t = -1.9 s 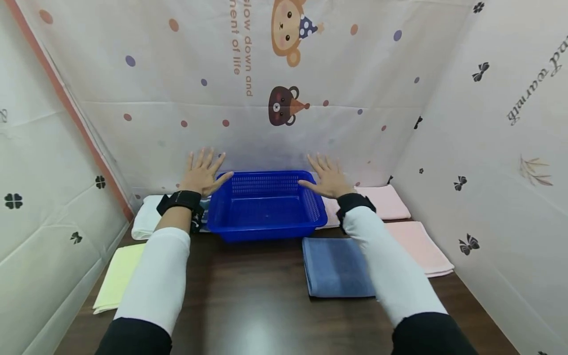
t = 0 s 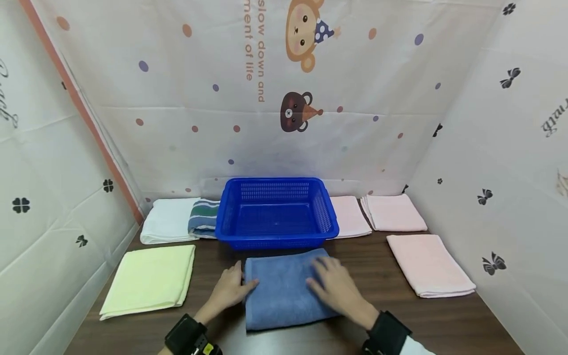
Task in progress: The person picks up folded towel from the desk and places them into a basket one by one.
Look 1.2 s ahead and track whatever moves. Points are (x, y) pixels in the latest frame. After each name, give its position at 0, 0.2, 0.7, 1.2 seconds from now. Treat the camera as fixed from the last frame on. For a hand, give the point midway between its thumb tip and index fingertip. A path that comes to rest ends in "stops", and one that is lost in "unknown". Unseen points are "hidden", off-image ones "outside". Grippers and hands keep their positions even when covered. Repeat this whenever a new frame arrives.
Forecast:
right hand: (311, 278) (330, 282) (327, 278) (324, 276)

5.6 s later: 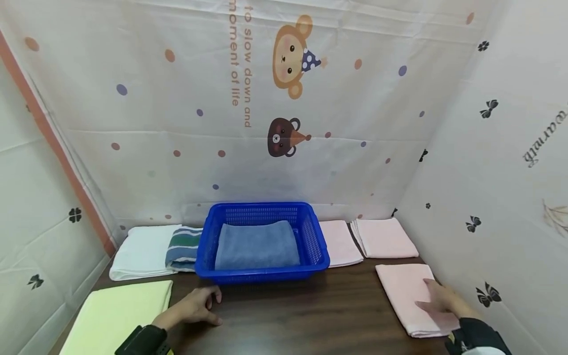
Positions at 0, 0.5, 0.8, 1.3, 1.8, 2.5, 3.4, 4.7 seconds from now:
folded pink towel: hidden hidden hidden (393, 310) (377, 310) (355, 311) (302, 314) (268, 321)
left hand: (218, 318) (219, 317) (219, 318) (218, 318) (218, 319) (218, 320) (218, 320) (238, 321)

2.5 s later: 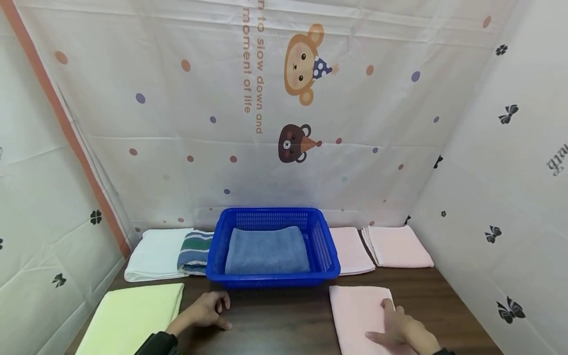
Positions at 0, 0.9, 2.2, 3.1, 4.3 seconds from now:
folded pink towel: (366, 320) (312, 322) (277, 327) (277, 329) (283, 258)
left hand: (228, 323) (227, 324) (247, 326) (251, 327) (258, 255)
right hand: (380, 325) (327, 325) (303, 317) (303, 321) (315, 246)

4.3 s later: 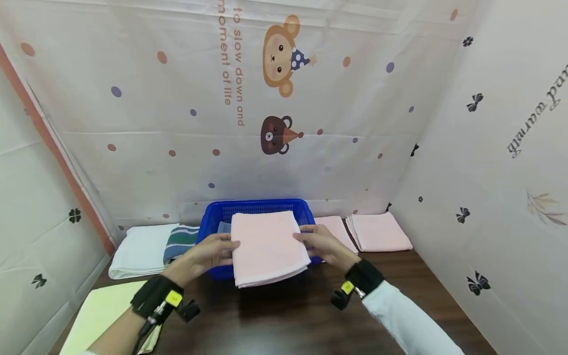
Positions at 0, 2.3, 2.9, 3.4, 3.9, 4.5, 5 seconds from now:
folded pink towel: (268, 248) (262, 236) stops
folded pink towel: (335, 230) (331, 236) (335, 261) (337, 273) (334, 306) (288, 319) (248, 318)
left hand: (243, 246) (188, 256) (201, 272) (199, 277) (199, 275) (199, 277) (198, 295)
right hand: (299, 234) (322, 240) (334, 281) (335, 278) (331, 315) (286, 331) (257, 315)

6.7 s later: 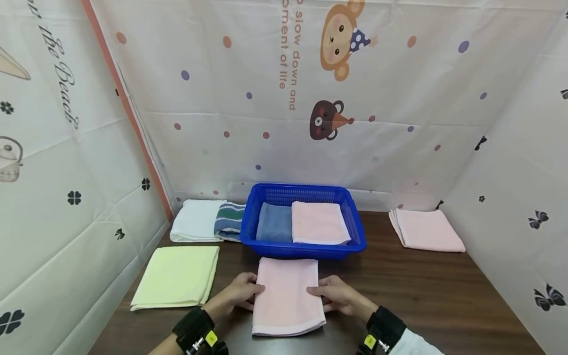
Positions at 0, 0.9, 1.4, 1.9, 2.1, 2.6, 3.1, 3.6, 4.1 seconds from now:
folded pink towel: (288, 296) (285, 240) (281, 205) (279, 214) stops
folded pink towel: (426, 230) (426, 230) (426, 230) (426, 230) (426, 230) (426, 230) (426, 230) (424, 231) (418, 258)
left hand: (263, 291) (254, 235) (258, 208) (265, 209) (264, 212) (234, 204) (246, 266) stops
right hand: (308, 294) (306, 241) (297, 212) (297, 224) (300, 227) (359, 193) (426, 234) (418, 243) (409, 264)

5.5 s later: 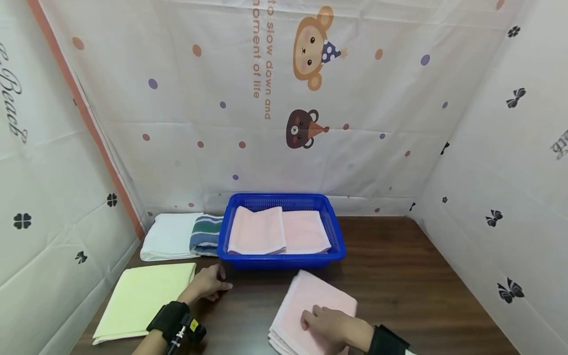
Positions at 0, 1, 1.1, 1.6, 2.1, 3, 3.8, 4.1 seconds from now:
folded pink towel: (313, 314) (274, 308) (278, 308) (277, 313) (289, 246) (305, 230) stops
left hand: (226, 287) (254, 294) (256, 293) (256, 302) (265, 236) (283, 233) (201, 222) (199, 232)

